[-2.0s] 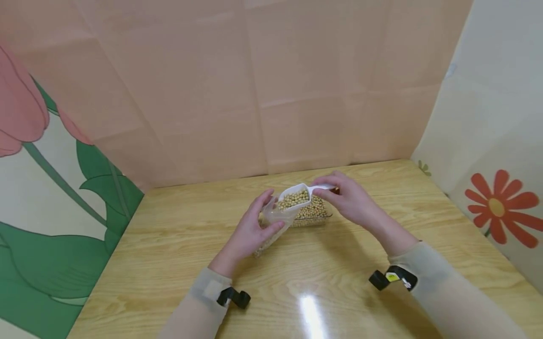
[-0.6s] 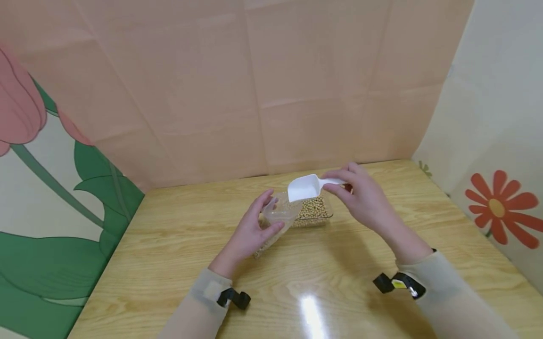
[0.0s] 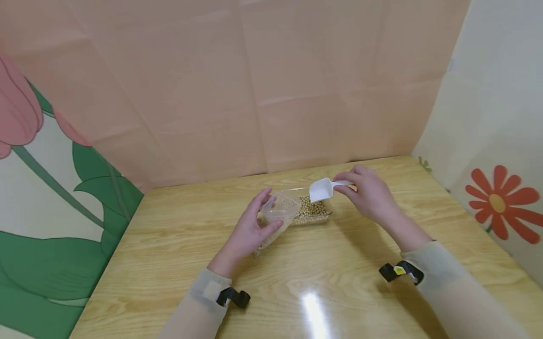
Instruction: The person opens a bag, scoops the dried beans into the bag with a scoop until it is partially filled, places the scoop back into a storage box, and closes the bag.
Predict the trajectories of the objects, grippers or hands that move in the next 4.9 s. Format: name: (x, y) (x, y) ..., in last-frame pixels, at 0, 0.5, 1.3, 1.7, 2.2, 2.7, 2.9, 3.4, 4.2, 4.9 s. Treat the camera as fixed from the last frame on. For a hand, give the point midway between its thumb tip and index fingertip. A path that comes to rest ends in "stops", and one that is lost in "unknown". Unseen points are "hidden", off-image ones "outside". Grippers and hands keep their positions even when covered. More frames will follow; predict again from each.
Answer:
white plastic scoop: (325, 189) (323, 193) (312, 203) (303, 205) (302, 204) (305, 199) (306, 196) (311, 184) (298, 193) (289, 197)
right hand: (344, 186) (338, 189) (328, 197) (320, 201) (320, 201) (326, 195) (329, 193) (336, 181) (322, 187) (310, 195)

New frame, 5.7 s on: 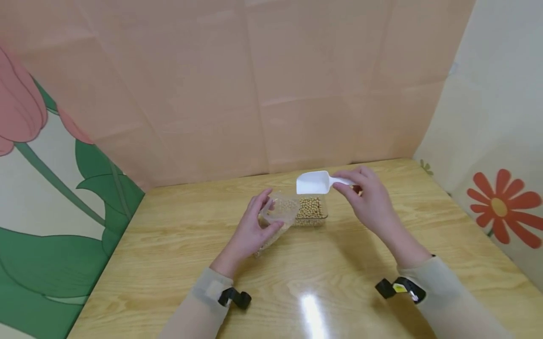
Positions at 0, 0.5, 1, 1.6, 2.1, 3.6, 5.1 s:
white plastic scoop: (318, 182) (317, 202) (314, 204) (335, 208) (323, 213) (314, 204) (300, 192)
clear storage box of dried beans: (307, 210) (307, 210) (307, 210) (324, 214) (321, 215) (309, 218) (309, 218)
right hand: (344, 183) (335, 199) (332, 201) (352, 201) (340, 212) (335, 204) (323, 187)

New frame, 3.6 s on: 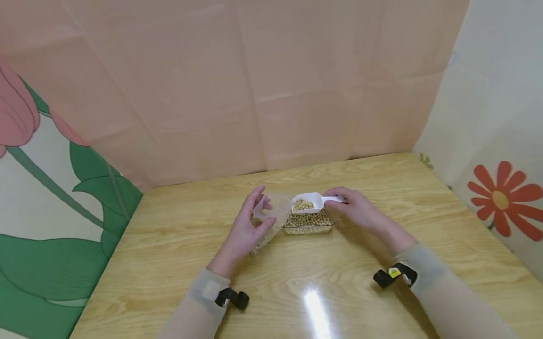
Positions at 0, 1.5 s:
white plastic scoop: (312, 202) (298, 190)
right hand: (334, 201) (321, 185)

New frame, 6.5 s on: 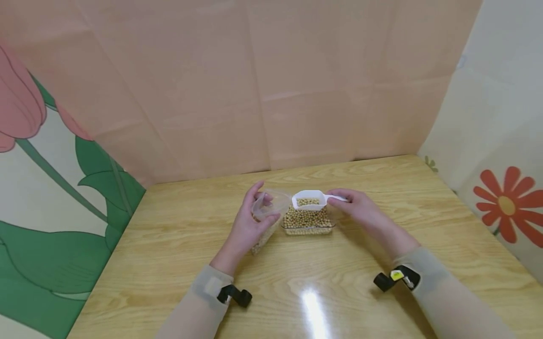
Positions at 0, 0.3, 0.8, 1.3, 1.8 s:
white plastic scoop: (314, 200) (318, 195) (309, 184) (296, 186) (289, 187)
right hand: (336, 198) (341, 192) (334, 181) (320, 181) (312, 181)

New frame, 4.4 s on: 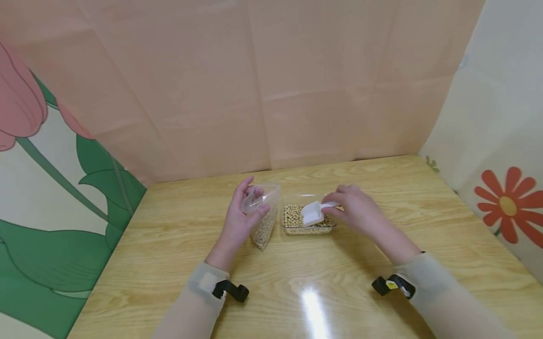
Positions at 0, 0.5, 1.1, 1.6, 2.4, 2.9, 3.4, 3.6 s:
white plastic scoop: (315, 212) (304, 215) (299, 215) (299, 213) (311, 195) (306, 178) (291, 185) (288, 185)
right hand: (332, 208) (322, 213) (319, 212) (319, 211) (334, 193) (332, 176) (314, 178) (309, 178)

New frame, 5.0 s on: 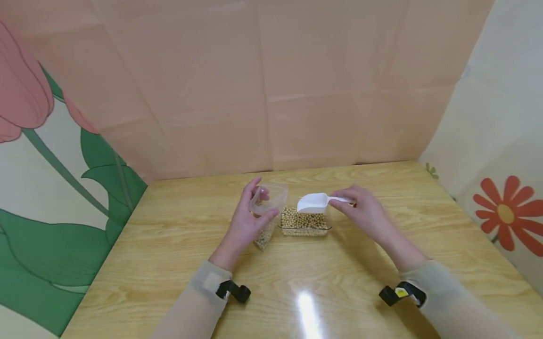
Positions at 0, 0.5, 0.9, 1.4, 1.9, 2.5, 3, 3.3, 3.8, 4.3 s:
white plastic scoop: (317, 202) (313, 214) (315, 215) (337, 207) stops
left hand: (280, 193) (278, 192) (278, 191) (282, 193) (270, 196) (274, 195) (275, 197) (268, 196) (266, 198) (263, 197)
right hand: (340, 200) (332, 211) (336, 209) (343, 193) (297, 201) (292, 198) (294, 198) (300, 194) (306, 189) (290, 188)

